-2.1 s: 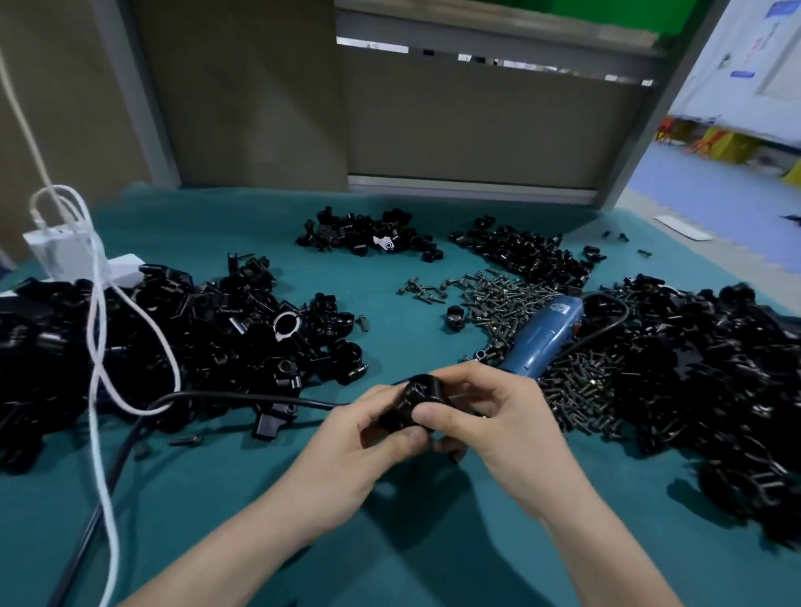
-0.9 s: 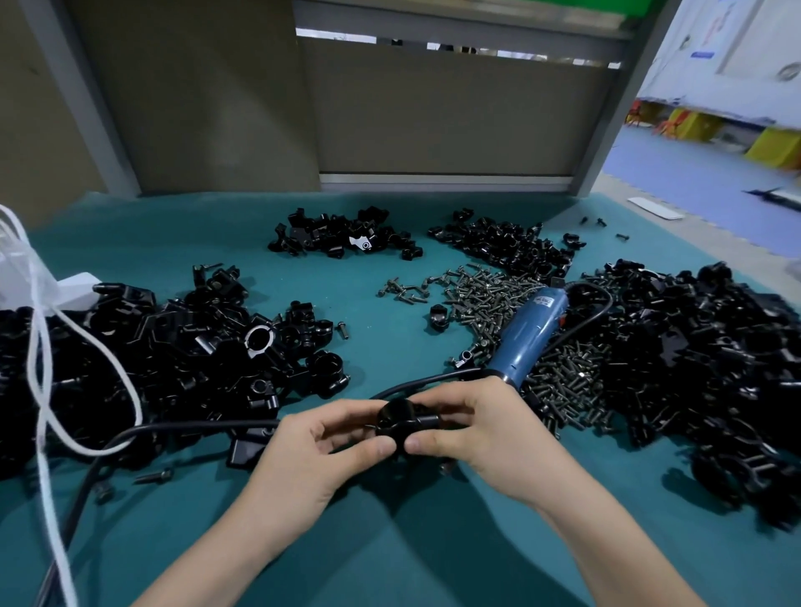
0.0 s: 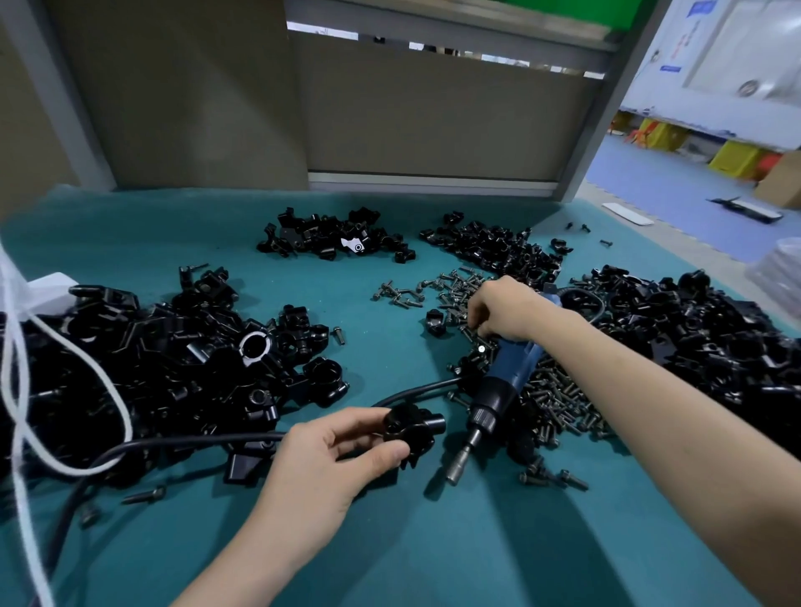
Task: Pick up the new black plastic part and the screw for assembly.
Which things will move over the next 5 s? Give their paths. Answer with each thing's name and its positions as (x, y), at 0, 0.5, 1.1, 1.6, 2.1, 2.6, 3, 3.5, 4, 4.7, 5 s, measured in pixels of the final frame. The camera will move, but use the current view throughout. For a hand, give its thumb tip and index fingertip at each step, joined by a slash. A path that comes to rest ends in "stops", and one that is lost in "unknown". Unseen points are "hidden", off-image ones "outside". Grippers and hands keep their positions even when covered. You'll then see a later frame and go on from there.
black plastic clamp body: (412, 432) (408, 436) hidden hidden (413, 429) (415, 431) (416, 432) (413, 427) (415, 431) (394, 407) outside
black plastic clamp cap: (404, 417) (403, 423) hidden hidden (404, 415) (406, 418) (409, 419) (404, 415) (408, 420) (395, 391) (374, 389)
metal screw: (476, 332) (393, 414) (383, 440) (382, 440) (396, 418) (401, 419) (404, 423) (395, 416) (399, 422) (387, 390) (368, 383)
metal screw: hidden hidden hidden hidden hidden hidden (459, 306) (432, 399) (423, 414) hidden hidden
left hand: (408, 463)/(407, 413) (409, 451)/(409, 416) (414, 463)/(413, 448) (414, 459)/(414, 436) (405, 451)/(409, 421) (409, 451)/(412, 411) (413, 455)/(414, 415) (405, 450)/(405, 421) (411, 460)/(412, 414) (405, 427)/(389, 385) (379, 399)/(386, 373)
right hand: (483, 330)/(474, 328) (398, 409)/(394, 410) (377, 438)/(385, 433) (372, 440)/(388, 431) (430, 308)/(426, 309) (478, 318)/(481, 317) (472, 313)/(466, 301) (442, 396)/(436, 401) (415, 414)/(428, 403) (387, 361)/(410, 389) (373, 364)/(376, 384)

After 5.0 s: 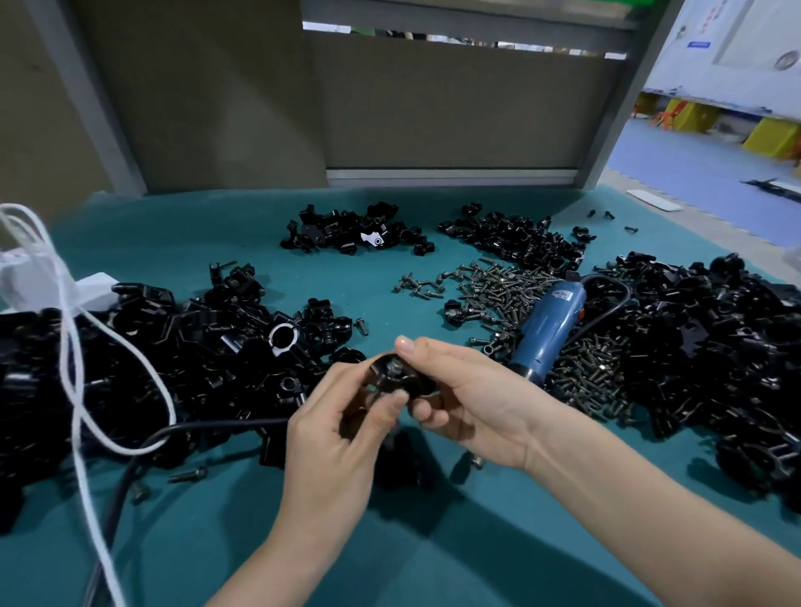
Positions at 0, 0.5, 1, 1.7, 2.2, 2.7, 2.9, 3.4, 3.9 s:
black plastic clamp body: (400, 461) (400, 461) (400, 461) (369, 443) (402, 408) (399, 411) stops
black plastic clamp cap: (398, 374) (424, 364) (428, 373) (453, 368) (425, 383) (426, 388) (418, 396) (418, 395) (415, 402)
metal screw: (392, 368) (408, 365) (412, 374) (435, 369) (424, 386) (418, 387) (409, 399) (408, 401) (408, 412)
left hand: (404, 382)/(409, 358) (417, 406)/(412, 420) (418, 475)/(412, 442) (421, 436)/(396, 426) (448, 423)/(426, 363) (437, 422)/(421, 365) (430, 422)/(415, 368) (434, 432)/(406, 358) (435, 430)/(409, 361)
right hand: (396, 350)/(400, 370) (423, 339)/(427, 363) (432, 348)/(426, 371) (456, 341)/(449, 362) (437, 355)/(434, 381) (437, 359)/(450, 391) (432, 364)/(439, 395) (428, 366)/(433, 388) (425, 370)/(424, 389)

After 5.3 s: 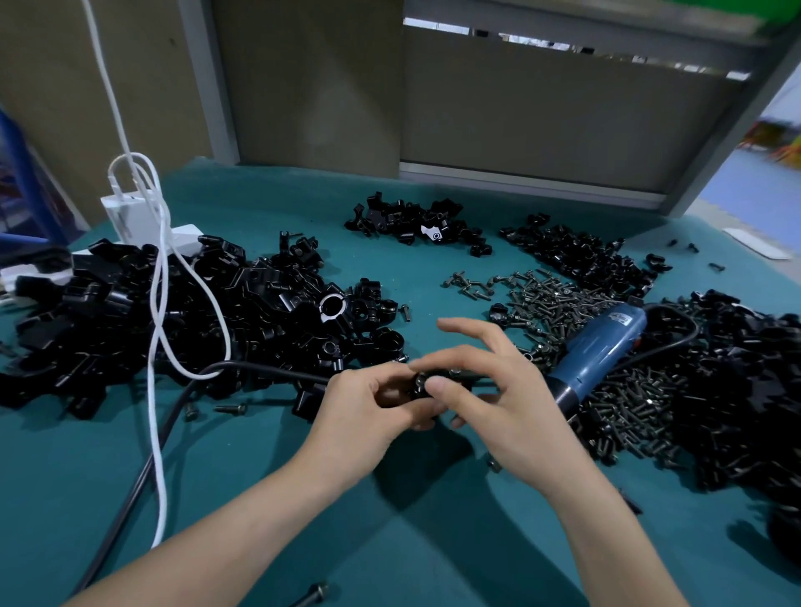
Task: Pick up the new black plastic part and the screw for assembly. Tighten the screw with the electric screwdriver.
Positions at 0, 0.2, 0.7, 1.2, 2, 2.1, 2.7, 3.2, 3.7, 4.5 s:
black plastic clamp body: (408, 390) (405, 391) (407, 392) (433, 374) (397, 363) (392, 366) (381, 372) (396, 390) (390, 381) (396, 393)
black plastic clamp cap: (428, 383) (428, 385) (434, 373) (441, 362) (414, 353) (408, 355) (404, 359) (418, 376) (407, 369) (408, 386)
metal screw: (421, 383) (420, 386) (420, 369) (420, 352) (406, 331) (399, 337) (398, 343) (412, 361) (403, 354) (408, 372)
metal screw: hidden hidden hidden hidden (433, 360) (432, 360) (423, 361) (438, 379) (430, 379) (432, 397)
blue electric screwdriver: (589, 358) (589, 358) (589, 358) (589, 358) (589, 358) (589, 358) (583, 361) (596, 342) (588, 234) (579, 245)
left hand: (451, 403)/(448, 374) (451, 400)/(452, 367) (440, 410)/(450, 379) (435, 396)/(441, 365) (432, 357)/(438, 336) (425, 357)/(433, 352) (434, 373)/(425, 360) (446, 389)/(433, 374) (430, 385)/(424, 385) (434, 405)/(430, 400)
right hand: (425, 381)/(408, 365) (423, 380)/(411, 377) (415, 388)/(432, 388) (454, 380)/(447, 341) (431, 382)/(427, 347) (423, 389)/(419, 356) (569, 333)/(614, 342) (582, 311)/(584, 334) (638, 171)/(588, 178) (607, 178)/(581, 197)

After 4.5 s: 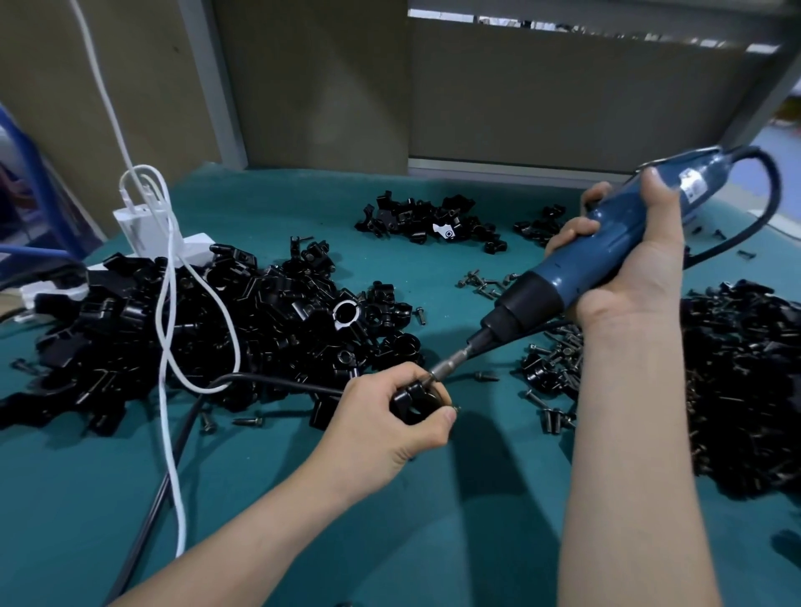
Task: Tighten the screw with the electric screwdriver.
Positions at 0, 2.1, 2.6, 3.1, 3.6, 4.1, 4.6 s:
black plastic clamp body: (414, 404) hidden hidden hidden (399, 412) stops
metal screw: (452, 408) hidden hidden hidden (425, 401) stops

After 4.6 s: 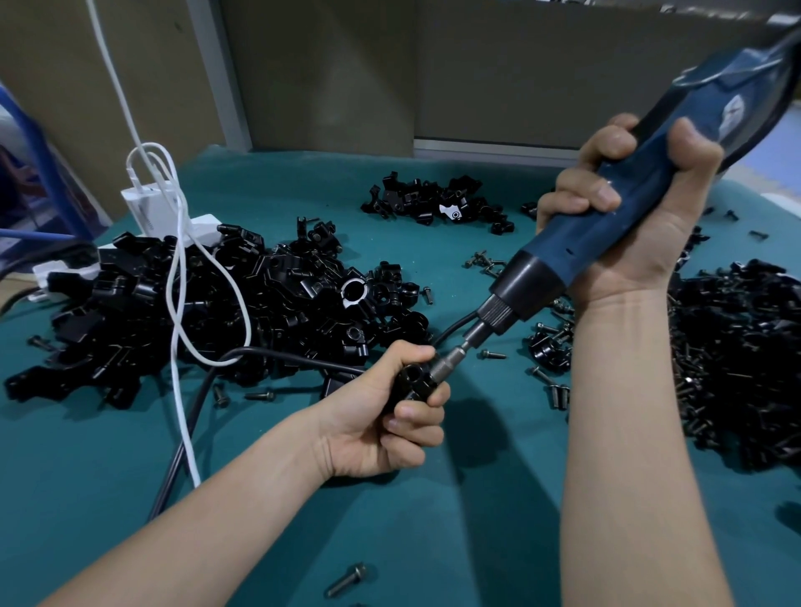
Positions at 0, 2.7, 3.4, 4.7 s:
black plastic clamp body: (409, 383) hidden (410, 369) (406, 365)
black plastic clamp cap: (423, 377) hidden (417, 360) (413, 357)

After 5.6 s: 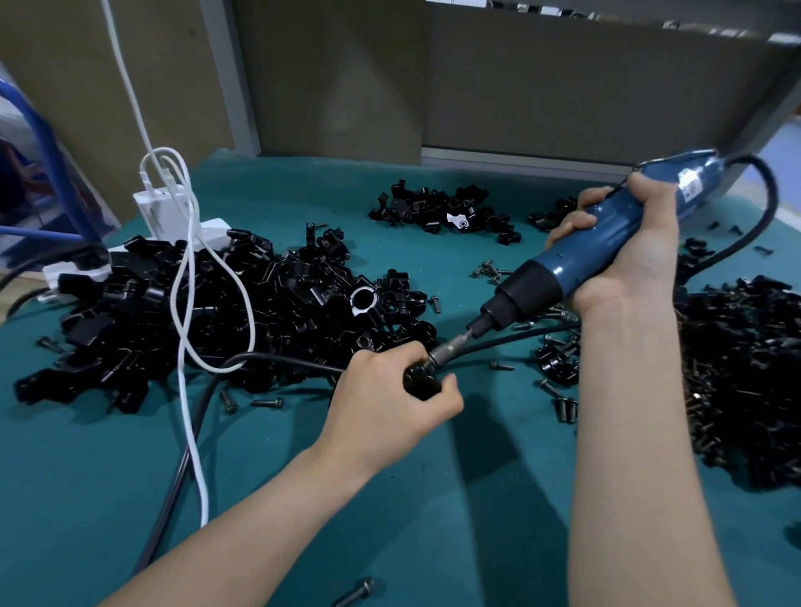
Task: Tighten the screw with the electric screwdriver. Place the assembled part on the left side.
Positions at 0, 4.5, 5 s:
black plastic clamp body: (421, 382) (506, 218) (505, 218)
black plastic clamp cap: (427, 373) (512, 215) (512, 217)
blue electric screwdriver: (596, 242) (544, 322) (554, 323)
left hand: (457, 381)/(423, 392) (510, 239)/(502, 230) (471, 260)/(475, 238)
right hand: (615, 175)/(608, 196) (551, 292)/(595, 290) (602, 256)/(613, 239)

